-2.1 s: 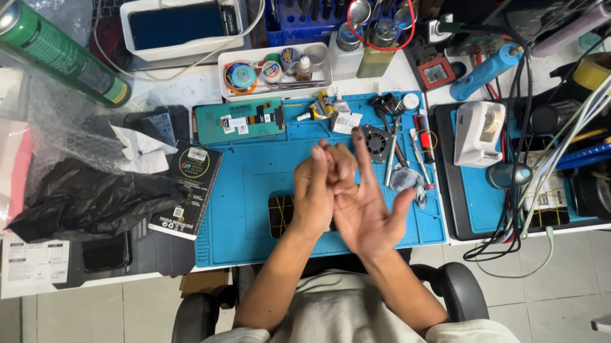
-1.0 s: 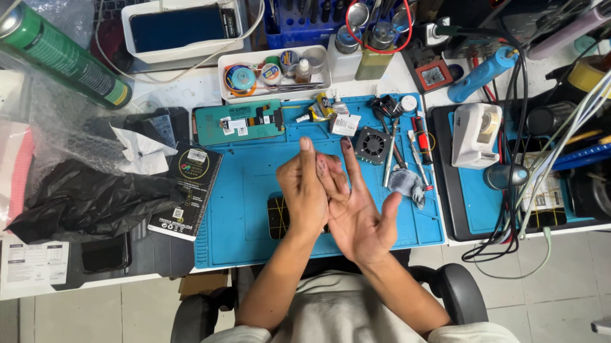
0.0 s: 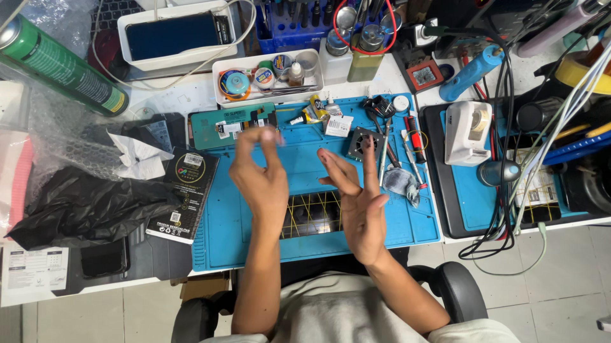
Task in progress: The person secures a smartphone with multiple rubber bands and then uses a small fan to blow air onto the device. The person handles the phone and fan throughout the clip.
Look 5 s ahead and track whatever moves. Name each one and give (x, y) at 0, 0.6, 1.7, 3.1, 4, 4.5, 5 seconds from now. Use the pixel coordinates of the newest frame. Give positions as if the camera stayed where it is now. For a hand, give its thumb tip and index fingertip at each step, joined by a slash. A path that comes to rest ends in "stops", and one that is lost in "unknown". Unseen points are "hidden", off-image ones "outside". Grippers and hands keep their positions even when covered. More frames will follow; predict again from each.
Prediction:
left hand: (268, 128)/(263, 129) (306, 144)/(328, 151) (355, 157)/(353, 138) (324, 158)/(344, 186) (339, 169)/(354, 159) (349, 171)/(356, 146) (331, 155)/(357, 153)
right hand: (385, 198)/(371, 138) (361, 220)/(364, 149) (396, 202)/(347, 150) (380, 217)/(340, 167) (376, 203)/(335, 164) (386, 205)/(335, 162) (386, 201)/(335, 158)

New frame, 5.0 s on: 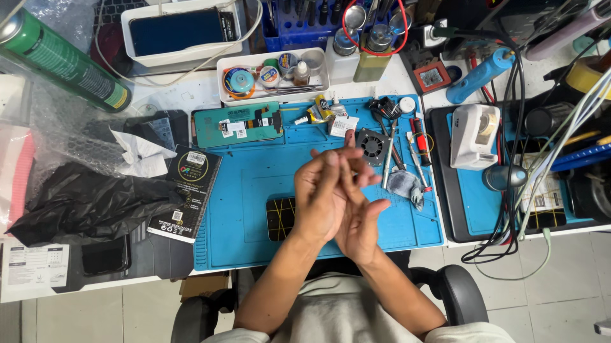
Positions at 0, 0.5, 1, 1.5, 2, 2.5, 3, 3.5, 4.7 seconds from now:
left hand: (332, 155)/(358, 154) (328, 155)/(334, 169) (324, 155)/(327, 153) (328, 159)/(341, 160) (323, 156)/(338, 153) (310, 149)/(326, 165) (333, 164)/(335, 154) (313, 149)/(312, 157) (279, 248)/(265, 180)
right hand: (387, 202)/(335, 159) (386, 204)/(332, 157) (366, 208)/(333, 147) (355, 215)/(339, 156) (345, 221)/(330, 156) (340, 223)/(314, 164) (347, 222)/(337, 153) (327, 196)/(321, 151) (342, 239)/(344, 176)

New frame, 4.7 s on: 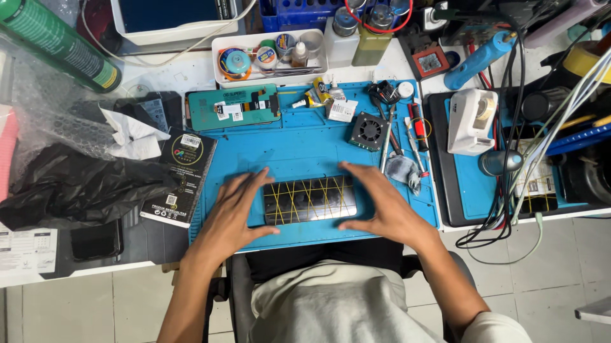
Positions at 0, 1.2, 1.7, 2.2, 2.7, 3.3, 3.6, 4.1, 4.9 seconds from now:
smartphone wrapped in yellow rubber bands: (309, 199) (305, 163) (321, 167) (321, 169) (325, 170) (326, 165) (331, 168) (323, 160) (323, 164)
small black and green fan: (368, 131) (374, 130) (357, 146) (365, 130) (367, 123) (372, 119) (382, 119) (394, 118) (386, 150)
left hand: (277, 236)/(263, 167) (278, 147)/(325, 135) (302, 150)/(338, 146) (309, 153)/(334, 143) (316, 154)/(339, 144) (319, 155)/(327, 140) (335, 162)/(327, 138) (339, 167)/(311, 135) (341, 175)/(312, 138)
right hand: (342, 227)/(345, 163) (370, 150)/(410, 87) (366, 177)/(398, 88) (374, 162)/(413, 66) (377, 158)/(420, 61) (381, 154)/(423, 54) (388, 152)/(433, 51) (401, 153)/(447, 49) (400, 181)/(424, 69)

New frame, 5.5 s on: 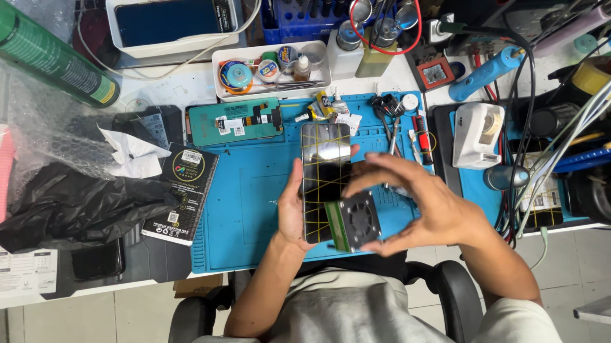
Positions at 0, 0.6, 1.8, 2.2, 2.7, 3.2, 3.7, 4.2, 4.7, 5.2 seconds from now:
smartphone wrapped in yellow rubber bands: (327, 182) (315, 186) (263, 200) (268, 198) (267, 195) (277, 184) (320, 194) (345, 191) (353, 179) (355, 174)
small black and green fan: (354, 221) (354, 192) (286, 197) (291, 195) (290, 192) (292, 179) (355, 178) (398, 172) (405, 152) (405, 151)
left hand: (296, 162)/(351, 154) (312, 184)/(338, 164) (261, 193)/(278, 161) (268, 190)/(284, 161) (264, 188)/(283, 159) (274, 175)/(304, 160) (302, 184)/(345, 177) (326, 170)/(371, 164) (327, 152)/(385, 145) (327, 148)/(380, 144)
right hand: (368, 250)/(370, 154) (360, 220)/(380, 124) (175, 35)/outside (177, 32)/outside (177, 31)/outside (296, 194)/(259, 135) (361, 208)/(352, 146) (396, 205)/(406, 145) (403, 186)/(415, 126) (404, 184)/(412, 125)

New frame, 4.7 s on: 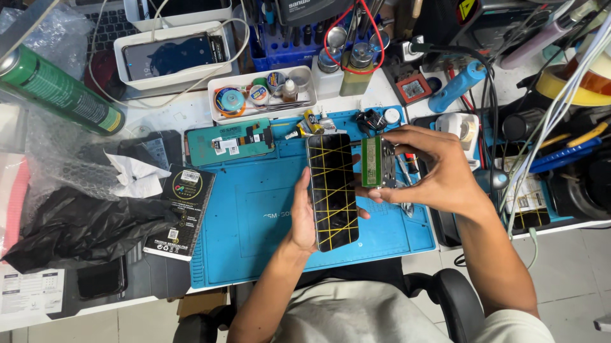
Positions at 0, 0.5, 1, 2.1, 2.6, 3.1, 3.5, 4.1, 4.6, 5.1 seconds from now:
smartphone wrapped in yellow rubber bands: (332, 191) (336, 188) (337, 189) (328, 183) (341, 197) (321, 182) (322, 178) (330, 192) (330, 193) (311, 180)
small black and green fan: (377, 164) (378, 163) (377, 165) (353, 221) (345, 193) (375, 178) (344, 244) (344, 193) (337, 190) (371, 161)
left hand: (306, 168)/(361, 158) (307, 165)/(357, 158) (309, 165)/(362, 166) (299, 166)/(344, 151) (311, 175)/(356, 175) (290, 158)/(340, 140) (291, 158)/(352, 142) (304, 168)/(357, 162) (299, 172)/(350, 159) (273, 157)/(330, 136)
right hand: (377, 195)/(383, 140) (379, 194)/(382, 138) (378, 194)/(381, 140) (358, 245)/(344, 192) (352, 219)/(343, 161) (371, 205)/(370, 148) (356, 268)/(336, 212) (346, 221)/(344, 159) (338, 218)/(337, 161) (365, 188)/(374, 133)

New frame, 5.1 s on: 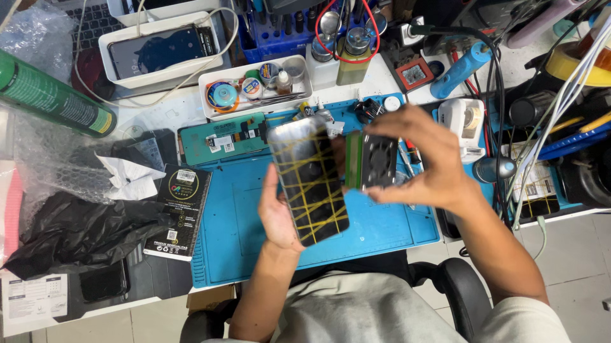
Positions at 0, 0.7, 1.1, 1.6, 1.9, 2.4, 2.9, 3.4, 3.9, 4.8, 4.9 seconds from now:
smartphone wrapped in yellow rubber bands: (308, 181) (333, 190) (329, 192) (291, 178) (332, 199) (314, 186) (330, 203) (321, 189) (341, 208) (339, 215) (344, 206)
small black and green fan: (370, 161) (338, 193) (354, 165) (357, 241) (381, 164) (336, 275) (375, 178) (335, 272) (344, 180) (333, 193) (345, 162)
left hand: (269, 159)/(327, 135) (301, 171)/(342, 171) (299, 169)/(345, 176) (251, 160)/(321, 128) (300, 178)/(351, 170) (280, 163)/(348, 145) (297, 177)/(350, 179) (288, 169)/(354, 155) (308, 179)/(354, 182) (305, 175)/(355, 163) (314, 182)/(364, 175)
right hand: (365, 189)/(372, 131) (341, 220)/(343, 158) (351, 196)/(361, 131) (365, 266)/(347, 210) (377, 196)/(386, 131) (361, 303)/(321, 250) (381, 213)/(376, 152) (358, 299)/(319, 249) (353, 210)/(342, 150) (341, 222)/(331, 163) (346, 194)/(347, 133)

